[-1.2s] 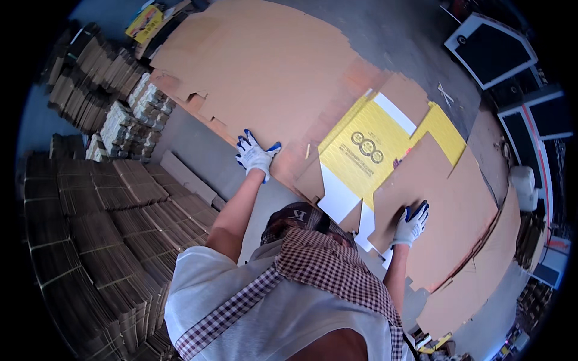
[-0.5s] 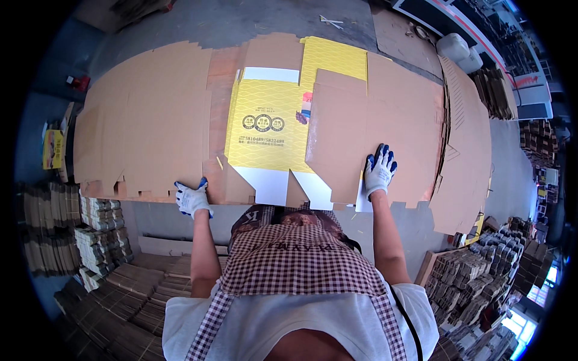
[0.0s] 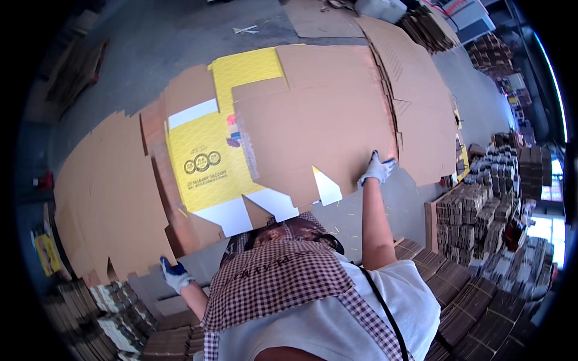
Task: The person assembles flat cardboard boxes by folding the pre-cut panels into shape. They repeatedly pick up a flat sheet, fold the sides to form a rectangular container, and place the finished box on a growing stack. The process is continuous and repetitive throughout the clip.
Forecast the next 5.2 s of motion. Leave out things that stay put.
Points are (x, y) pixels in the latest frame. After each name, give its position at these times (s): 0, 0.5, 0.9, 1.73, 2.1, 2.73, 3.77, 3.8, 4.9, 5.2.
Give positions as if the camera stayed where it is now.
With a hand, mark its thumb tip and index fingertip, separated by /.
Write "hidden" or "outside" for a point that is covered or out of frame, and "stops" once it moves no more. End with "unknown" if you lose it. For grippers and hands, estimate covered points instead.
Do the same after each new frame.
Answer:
brown die-cut cardboard sheet with glue flap: (316, 126) (330, 118) (342, 117) (331, 112) stops
plain brown die-cut cardboard sheet: (113, 194) (129, 180) (178, 164) (202, 156) (203, 149) (198, 150) (201, 149) (200, 148) (188, 147) (188, 151)
left hand: (163, 257)/(161, 256) (189, 242)/(182, 231) (232, 243)/(231, 233) (274, 163)/(269, 146) (267, 121)/(263, 102) unknown
right hand: (375, 151)/(395, 159) (400, 166)/(405, 163) (413, 158)/(423, 160) (284, 206)/(277, 198) (288, 208)/(281, 202) (284, 212)/(278, 205) (283, 203)/(277, 197) (282, 202)/(277, 195) (274, 210)/(278, 191) (273, 210)/(278, 189)

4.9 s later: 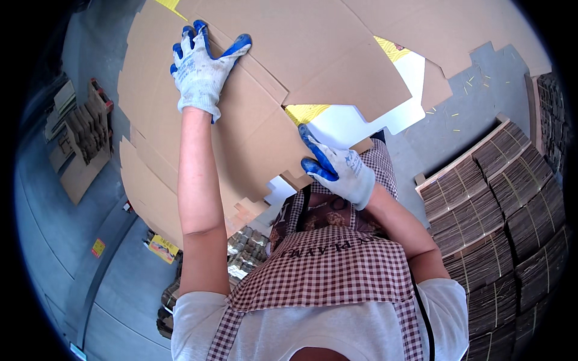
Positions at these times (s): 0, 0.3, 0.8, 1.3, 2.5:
brown die-cut cardboard sheet with glue flap: (370, 32) (370, 32) (370, 32) (370, 32) outside
plain brown die-cut cardboard sheet: (194, 117) (196, 119) (194, 119) (189, 122) (207, 110)
left hand: (246, 45)/(198, 25) (247, 44)/(198, 25) (251, 45)/(201, 23) (250, 44)/(201, 25) (219, 203)/(226, 191)
right hand: (309, 167)/(305, 133) (307, 168)/(305, 131) (309, 166)/(306, 132) (311, 160)/(307, 130) (506, 31)/(499, 19)

